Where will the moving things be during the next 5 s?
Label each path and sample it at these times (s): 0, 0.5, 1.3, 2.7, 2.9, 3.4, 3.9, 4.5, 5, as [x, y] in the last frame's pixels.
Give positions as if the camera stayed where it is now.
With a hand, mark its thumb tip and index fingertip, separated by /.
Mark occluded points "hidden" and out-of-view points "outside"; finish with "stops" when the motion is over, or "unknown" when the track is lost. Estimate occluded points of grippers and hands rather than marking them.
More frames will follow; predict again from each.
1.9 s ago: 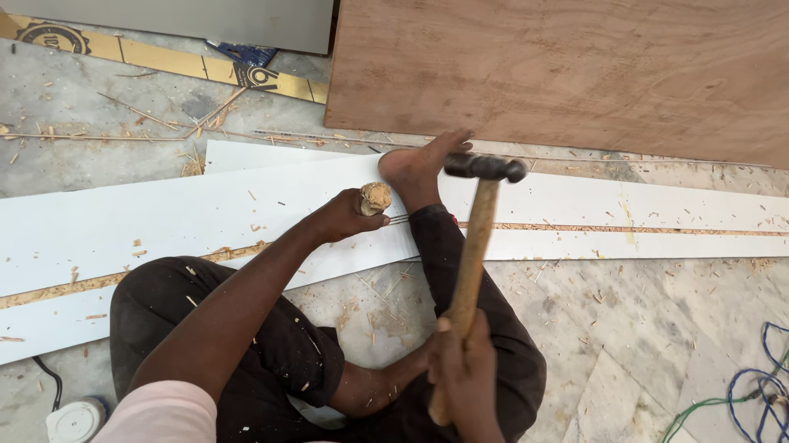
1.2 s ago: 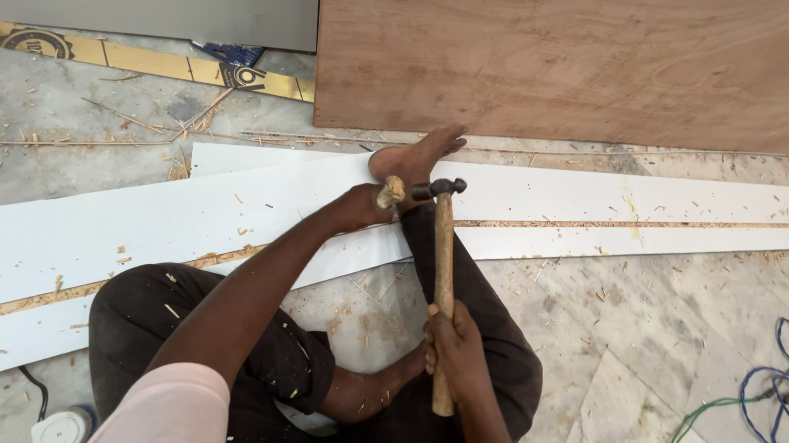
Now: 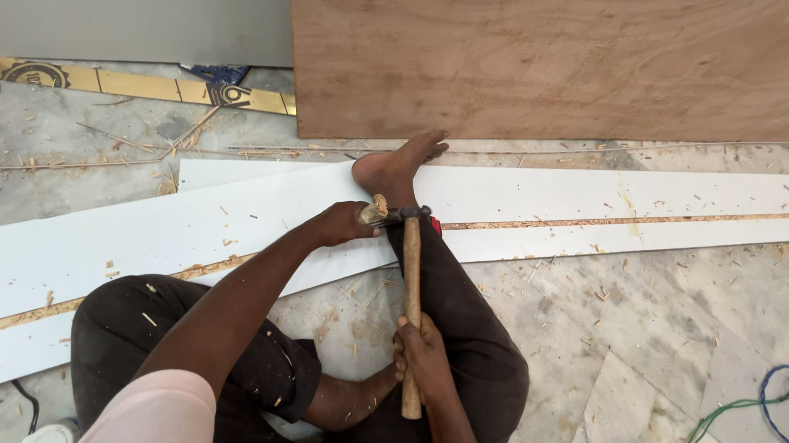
ball-peen hammer with wooden handle: [412, 299] [431, 285] [414, 291] [421, 289] [418, 290] [406, 292] [391, 284] stops
chisel with frayed wooden handle: [372, 213] [371, 213] [342, 184] [350, 195] [350, 196] [344, 196] [344, 199] [345, 196] [350, 195]
left hand: [377, 234]/[373, 218] [378, 236]/[374, 224] [362, 203]/[352, 200] [370, 216]/[360, 215] [368, 218]/[362, 213] [362, 219]/[356, 215] stops
right hand: [401, 315]/[397, 324] [411, 310]/[406, 314] [400, 309]/[396, 309] [406, 319]/[404, 323] [403, 330]/[403, 334] [392, 340]/[400, 327] [385, 333]/[396, 322] [383, 327]/[395, 319] [391, 321]/[407, 319]

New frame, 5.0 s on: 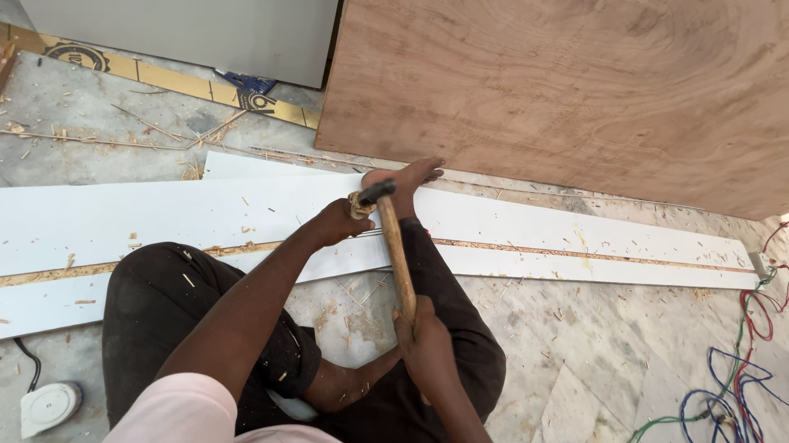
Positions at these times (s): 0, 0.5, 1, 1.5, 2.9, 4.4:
ball-peen hammer with wooden handle: [402, 273] [479, 240] [462, 273] [441, 279] [437, 289] [414, 287]
chisel with frayed wooden handle: [360, 208] [362, 205] [364, 209] [369, 212] [380, 230] [377, 211]
left hand: [373, 226]/[361, 228] [373, 224]/[362, 225] [374, 229]/[362, 231] [377, 231]/[365, 232] [382, 247]/[378, 238] [385, 230]/[381, 209]
right hand: [399, 309]/[411, 311] [461, 301]/[465, 298] [449, 310]/[450, 312] [432, 316]/[435, 320] [427, 313]/[426, 314] [402, 309]/[400, 310]

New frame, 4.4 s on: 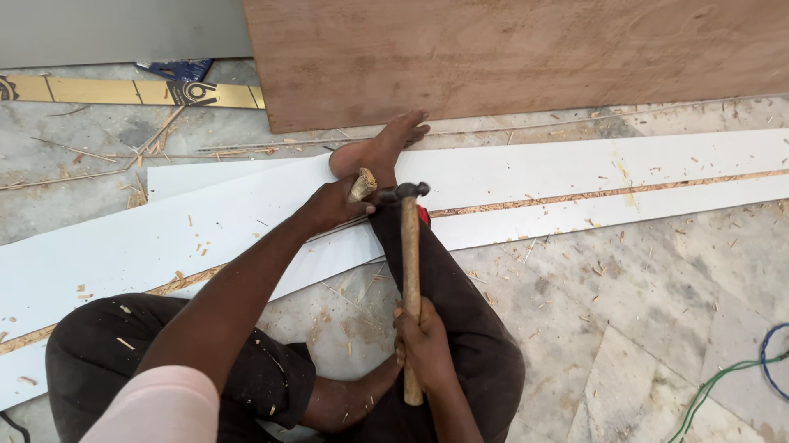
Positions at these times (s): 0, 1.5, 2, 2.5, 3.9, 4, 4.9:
ball-peen hammer with wooden handle: [411, 281] [409, 280] [409, 282] [407, 282] [376, 277] [388, 267] [421, 275]
chisel with frayed wooden handle: [360, 190] [323, 205] [312, 208] [311, 207] [319, 204] stops
left hand: [372, 211]/[366, 184] [350, 221]/[340, 218] [343, 221]/[329, 222] [342, 218]/[330, 220] [347, 216]/[339, 211] [346, 215]/[338, 212] [347, 218]/[336, 217]
right hand: [399, 310]/[397, 310] [396, 311]/[396, 314] [397, 313]/[396, 311] [396, 313]/[396, 315] [379, 336]/[392, 328] [390, 335]/[403, 322] [404, 334]/[409, 330]

